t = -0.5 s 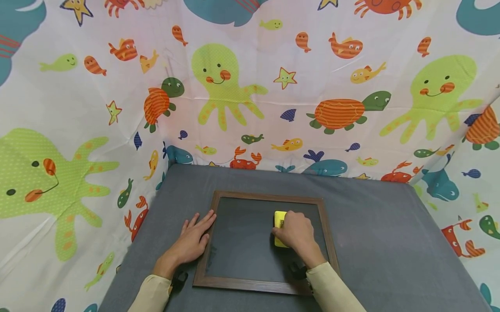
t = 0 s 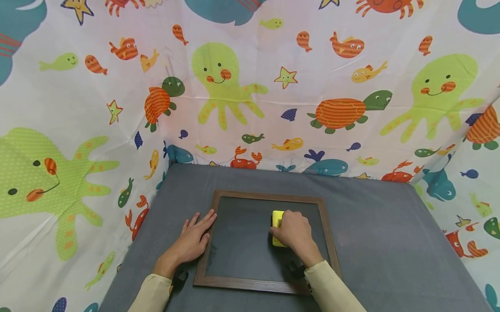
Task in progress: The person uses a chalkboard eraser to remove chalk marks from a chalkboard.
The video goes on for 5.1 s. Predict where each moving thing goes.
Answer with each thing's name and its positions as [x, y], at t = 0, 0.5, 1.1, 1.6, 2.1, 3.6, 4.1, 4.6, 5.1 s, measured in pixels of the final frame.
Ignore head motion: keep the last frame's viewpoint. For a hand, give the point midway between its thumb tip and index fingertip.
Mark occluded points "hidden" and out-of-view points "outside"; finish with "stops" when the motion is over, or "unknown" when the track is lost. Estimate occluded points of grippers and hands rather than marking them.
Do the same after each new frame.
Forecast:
yellow chalkboard eraser: [280, 228] [277, 227] [272, 227] [268, 227] [263, 226] [248, 224] [242, 222] [239, 220] [237, 223]
right hand: [280, 226] [277, 225] [272, 225] [267, 224] [262, 224] [247, 221] [242, 219] [240, 221] [238, 222]

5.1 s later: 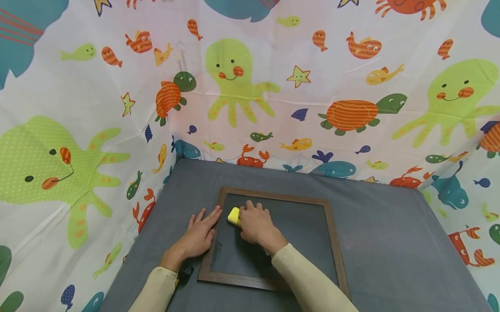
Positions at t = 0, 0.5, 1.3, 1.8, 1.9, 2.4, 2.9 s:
yellow chalkboard eraser: [243, 221] [242, 227] [244, 246] [259, 218] [266, 211] [324, 195] [358, 219]
right hand: [244, 220] [241, 223] [244, 243] [260, 217] [267, 211] [322, 190] [358, 214]

